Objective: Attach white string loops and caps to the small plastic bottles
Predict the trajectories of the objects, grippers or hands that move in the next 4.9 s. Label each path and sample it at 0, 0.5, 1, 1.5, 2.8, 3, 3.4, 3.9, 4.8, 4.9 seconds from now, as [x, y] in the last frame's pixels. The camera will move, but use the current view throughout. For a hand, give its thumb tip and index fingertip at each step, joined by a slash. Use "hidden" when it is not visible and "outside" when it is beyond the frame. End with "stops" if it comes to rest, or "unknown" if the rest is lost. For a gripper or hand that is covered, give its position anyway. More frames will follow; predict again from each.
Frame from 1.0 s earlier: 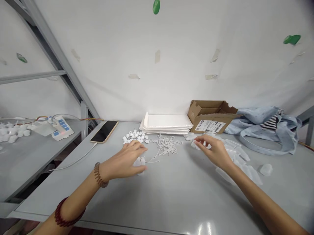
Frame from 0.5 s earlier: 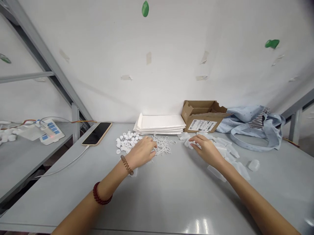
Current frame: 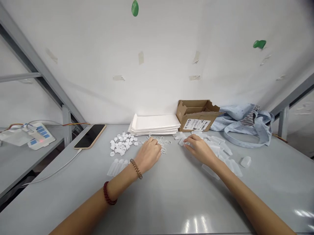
small translucent plastic bottle: [182, 142] [189, 143] [181, 142] [170, 150] [170, 153] [169, 155] [168, 155] [170, 159] [163, 162] [161, 163]
white string loop: hidden [157, 147] [154, 147] [158, 149] [161, 155] [161, 155] [158, 159] [172, 142] [175, 154] [172, 155]
left hand: [160, 150]/[160, 153] [155, 146]/[158, 149] [156, 143]/[156, 146] [158, 146]/[159, 149] [161, 155]/[162, 160] [162, 154]/[161, 160] [162, 151]/[163, 161] [171, 169]/[170, 149] [160, 165]/[167, 156] [159, 167]/[165, 155]
right hand: [187, 144]/[183, 143] [189, 143]/[189, 145] [186, 145]/[187, 144] [174, 154]/[174, 149] [175, 158]/[165, 148] [174, 160]/[164, 150] [172, 161]/[166, 150] [173, 161]/[166, 152] [171, 154]/[171, 158] [170, 155]/[172, 158]

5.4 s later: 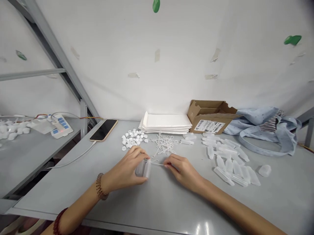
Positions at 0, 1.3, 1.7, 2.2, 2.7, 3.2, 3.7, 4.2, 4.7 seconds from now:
small translucent plastic bottle: [187, 142] [187, 142] [187, 142] [187, 142] [189, 152] [183, 154] [184, 156] stops
white string loop: hidden hidden hidden [174, 145] [176, 154] [189, 154] [191, 158] [178, 151] [181, 144]
left hand: [145, 176]/[151, 161] [161, 155]/[161, 148] [174, 152]/[174, 154] [178, 143]/[177, 145] [173, 146]/[175, 145] [179, 152]/[180, 154] [180, 154]/[178, 150] [179, 150]/[181, 157] [179, 151]/[181, 155]
right hand: [167, 164]/[164, 169] [198, 140]/[197, 140] [200, 144]/[196, 142] [190, 148]/[185, 146] [194, 153]/[185, 150] [181, 158]/[180, 156] [181, 160]/[181, 161] stops

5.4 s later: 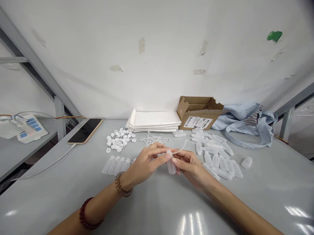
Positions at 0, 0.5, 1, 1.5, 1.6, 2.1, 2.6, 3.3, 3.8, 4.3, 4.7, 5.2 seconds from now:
small translucent plastic bottle: [171, 163] [174, 161] [171, 164] [165, 172] [160, 175] [140, 172] [138, 170] [137, 171] [139, 174] stops
white string loop: [180, 149] [185, 149] [183, 152] [176, 159] [172, 163] [151, 166] [150, 165] [148, 161] hidden hidden hidden hidden
white string loop: hidden hidden hidden hidden hidden hidden hidden hidden hidden [160, 147] [163, 149] [168, 152]
left hand: [170, 153]/[178, 152] [176, 172]/[176, 149] [169, 165]/[176, 151] [162, 177]/[168, 161] [157, 180]/[163, 164] [140, 182]/[145, 163] [137, 180]/[143, 163] [138, 184]/[144, 161] [155, 151]/[153, 155] [157, 144]/[156, 152] [164, 153]/[161, 162] [167, 157]/[164, 167]
right hand: [172, 159]/[164, 157] [174, 156]/[169, 155] [173, 155]/[167, 155] [167, 163]/[164, 166] [163, 167]/[161, 170] [159, 168]/[158, 173] [158, 166]/[153, 167] [174, 148]/[170, 148] [198, 139]/[195, 140] [192, 140]/[185, 137] [188, 140]/[179, 136] [183, 142]/[178, 139]

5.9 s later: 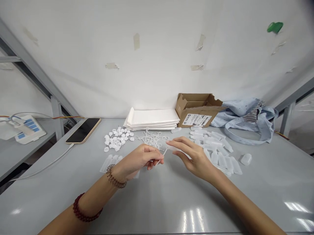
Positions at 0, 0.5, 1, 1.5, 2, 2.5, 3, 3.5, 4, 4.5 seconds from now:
small translucent plastic bottle: [173, 146] [171, 148] [169, 155] [164, 156] [152, 166] [143, 170] stops
white string loop: [162, 156] [164, 157] [180, 143] [175, 146] [161, 158] [155, 162] stops
left hand: [165, 156]/[160, 166] [167, 157]/[160, 170] [170, 163]/[170, 142] [162, 159]/[169, 146] [150, 174]/[157, 157] [143, 178]/[149, 160] [141, 179]/[146, 162] [144, 185]/[148, 161] [152, 147]/[154, 145] [157, 142]/[157, 146]
right hand: [177, 151]/[166, 143] [175, 153]/[165, 142] [172, 153]/[164, 147] [172, 152]/[167, 142] [167, 157]/[164, 159] [164, 161]/[158, 165] [160, 164]/[158, 169] [160, 165]/[157, 167] [176, 144]/[174, 146] [184, 135]/[179, 133]

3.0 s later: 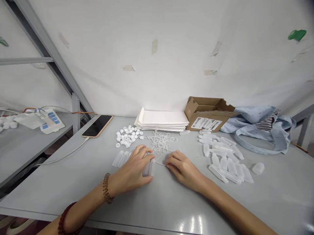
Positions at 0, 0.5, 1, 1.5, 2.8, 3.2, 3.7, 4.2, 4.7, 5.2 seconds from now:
small translucent plastic bottle: [185, 133] [185, 133] [185, 133] [185, 132] [178, 147] [178, 152] [173, 153] [177, 156] [173, 155] [164, 165]
white string loop: hidden hidden hidden [165, 141] [162, 151] [160, 154] [163, 160] [179, 140] [182, 145] [174, 156]
left hand: [150, 176]/[155, 160] [153, 182]/[157, 160] [162, 147]/[164, 145] [167, 142]/[166, 146] [168, 144]/[168, 150] [169, 151]/[164, 159] [169, 153]/[167, 162] [178, 166]/[176, 146] [172, 159]/[176, 147] [164, 174]/[167, 158]
right hand: [169, 164]/[166, 168] [169, 165]/[166, 167] [186, 145]/[183, 147] [193, 138]/[188, 135] [179, 150]/[183, 147] [176, 156]/[179, 148] [174, 156]/[167, 147] [177, 151]/[172, 153] [177, 154]/[171, 145] [172, 156]/[174, 148]

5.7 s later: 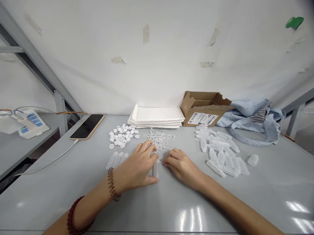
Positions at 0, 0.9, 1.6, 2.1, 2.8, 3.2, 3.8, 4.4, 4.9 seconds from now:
small translucent plastic bottle: [204, 146] [204, 146] [204, 146] [203, 143] [177, 153] [176, 156] [176, 156] [184, 164] [166, 173]
white string loop: hidden hidden [143, 133] [153, 130] [168, 145] [170, 142] [180, 143] [186, 145] [172, 161]
left hand: [157, 180]/[156, 164] [147, 141]/[147, 140] [143, 134]/[142, 138] [153, 139]/[154, 140] [166, 153]/[169, 152] [169, 155]/[170, 152] [166, 155]/[172, 143] [174, 167]/[181, 152] [164, 181]/[167, 165]
right hand: [166, 162]/[163, 166] [188, 140]/[185, 140] [208, 138]/[207, 140] [198, 140]/[194, 137] [176, 153]/[175, 152] [174, 156]/[175, 156] [173, 154]/[168, 152] [179, 153]/[174, 150] [179, 158]/[177, 161]

